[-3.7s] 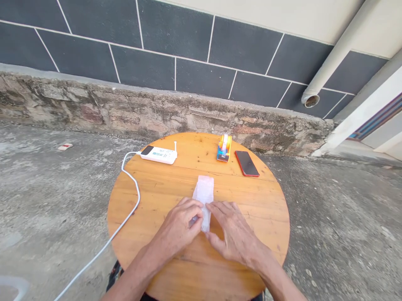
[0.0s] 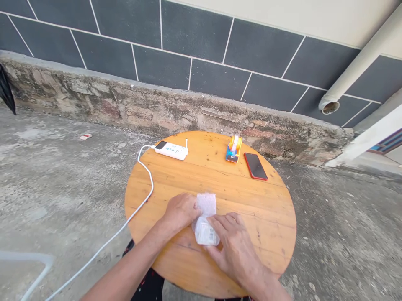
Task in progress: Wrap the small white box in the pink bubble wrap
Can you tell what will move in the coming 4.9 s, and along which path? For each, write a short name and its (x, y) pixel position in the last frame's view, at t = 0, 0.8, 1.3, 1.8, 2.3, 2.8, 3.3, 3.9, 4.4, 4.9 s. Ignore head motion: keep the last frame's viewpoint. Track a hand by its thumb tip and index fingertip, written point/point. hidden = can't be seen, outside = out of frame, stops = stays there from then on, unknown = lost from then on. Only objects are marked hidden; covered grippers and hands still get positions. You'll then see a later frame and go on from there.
pink bubble wrap sheet: (206, 219) (203, 213) (205, 211) (206, 210) (202, 223) (203, 225) (202, 224) (204, 225) stops
small white box with red logo: (206, 232) (205, 217) (206, 211) (207, 209) (202, 224) (203, 226) stops
left hand: (197, 210)/(194, 216) (192, 209)/(190, 214) (200, 213)/(203, 196) (202, 207)/(205, 197) (196, 231)/(200, 212) (198, 233)/(206, 223) stops
right hand: (210, 239)/(205, 225) (207, 223)/(207, 217) (208, 218)/(206, 206) (207, 206)/(210, 204) (205, 223)/(207, 227) (216, 203)/(207, 205) (200, 205)/(204, 208) (209, 202)/(207, 204) (210, 208)/(210, 212) (209, 212)/(208, 221)

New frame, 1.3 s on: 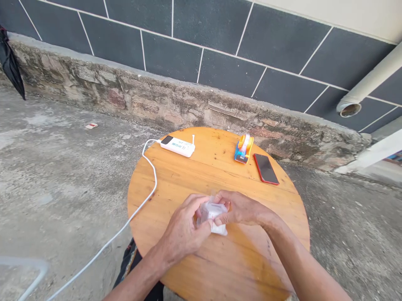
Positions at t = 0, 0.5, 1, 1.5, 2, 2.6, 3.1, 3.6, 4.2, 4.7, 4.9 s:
pink bubble wrap sheet: (214, 217) (214, 215) (210, 230) (211, 233) (210, 232) (212, 233) (212, 234) (212, 236) (209, 237) (209, 233) (219, 223)
small white box with red logo: (215, 217) (215, 214) (210, 231) (211, 234) (211, 233) (212, 234) (212, 233) (211, 235) (209, 236) (211, 232) (220, 224)
left hand: (208, 219)/(212, 200) (210, 212)/(213, 201) (203, 239)/(209, 218) (205, 241)/(215, 231) (205, 241)/(214, 231) (206, 242)/(214, 232) (205, 239)/(215, 232) (207, 241)/(216, 233) (204, 242)/(208, 223) (202, 239)/(210, 207) (212, 232)/(219, 203)
right hand: (217, 225)/(214, 210) (216, 211)/(218, 208) (213, 230)/(215, 235) (225, 208)/(215, 209) (208, 209)/(212, 212) (217, 206)/(215, 208) (219, 214)/(218, 218) (218, 219)/(217, 229) (234, 251)/(230, 228) (217, 249)/(221, 212) (223, 239)/(229, 208)

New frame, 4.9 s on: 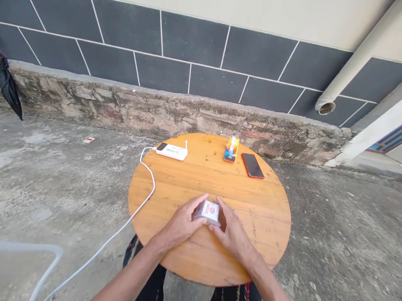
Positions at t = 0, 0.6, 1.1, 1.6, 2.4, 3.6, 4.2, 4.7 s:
left hand: (203, 219)/(207, 195) (202, 208)/(206, 202) (201, 210)/(203, 205) (203, 209)/(203, 201) (206, 209)/(209, 199) (197, 207)/(200, 198) (199, 215)/(206, 203) (200, 213)/(206, 205)
right hand: (214, 226)/(218, 199) (218, 224)/(216, 206) (211, 229)/(222, 205) (212, 229)/(223, 204) (213, 227)/(220, 202) (216, 228)/(226, 204) (222, 225)/(226, 207) (224, 223)/(224, 209)

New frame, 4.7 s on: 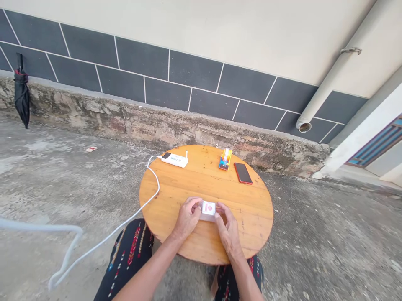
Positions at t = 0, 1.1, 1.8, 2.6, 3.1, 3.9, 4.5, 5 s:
left hand: (198, 207)/(203, 201) (196, 207)/(203, 204) (201, 211)/(206, 201) (199, 211)/(202, 198) (193, 205)/(194, 197) (201, 209)/(205, 199) (199, 209)/(202, 199) (200, 208)/(201, 199)
right hand: (217, 214)/(217, 204) (219, 214)/(218, 205) (215, 215)/(218, 203) (224, 211)/(223, 203) (226, 214)/(223, 205) (217, 213)/(216, 207) (220, 214)/(219, 213) (209, 203)/(208, 200)

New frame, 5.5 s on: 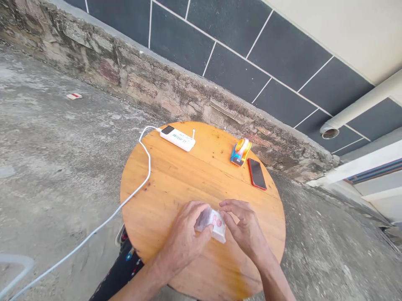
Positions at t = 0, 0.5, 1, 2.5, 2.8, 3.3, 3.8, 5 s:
pink bubble wrap sheet: (212, 223) (216, 217) (218, 219) (226, 224) (225, 226) (220, 224) (223, 220) (216, 207)
small white box with red logo: (215, 223) (216, 224) (214, 232) (213, 239) (228, 237) stops
left hand: (206, 225)/(212, 210) (204, 227)/(213, 213) (203, 237)/(211, 228) (212, 232)/(214, 230) (207, 215)/(210, 212) (219, 192)/(219, 197) (224, 202)/(212, 204) (199, 185)/(203, 179)
right hand: (224, 211)/(219, 217) (228, 203)/(225, 208) (237, 189)/(235, 195) (246, 223)/(250, 237) (250, 221)/(246, 231) (243, 205)/(242, 215) (249, 209)/(245, 216) (226, 215)/(223, 214)

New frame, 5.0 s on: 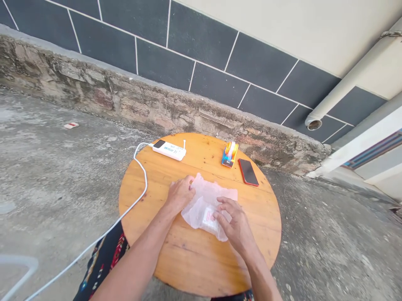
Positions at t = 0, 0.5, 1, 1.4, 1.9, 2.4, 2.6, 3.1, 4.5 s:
pink bubble wrap sheet: (208, 207) (205, 231) (205, 230) (201, 231) (204, 231) (203, 217) (204, 216) (205, 210) (206, 212)
small white box with red logo: (210, 219) (210, 219) (210, 219) (213, 218) (258, 218) stops
left hand: (191, 189)/(195, 183) (190, 189)/(194, 183) (190, 189)/(194, 183) (190, 189)/(193, 181) (189, 188)/(194, 181) (191, 183)/(193, 176) (199, 193)/(201, 192) (199, 201)/(204, 193) (196, 210)/(206, 188)

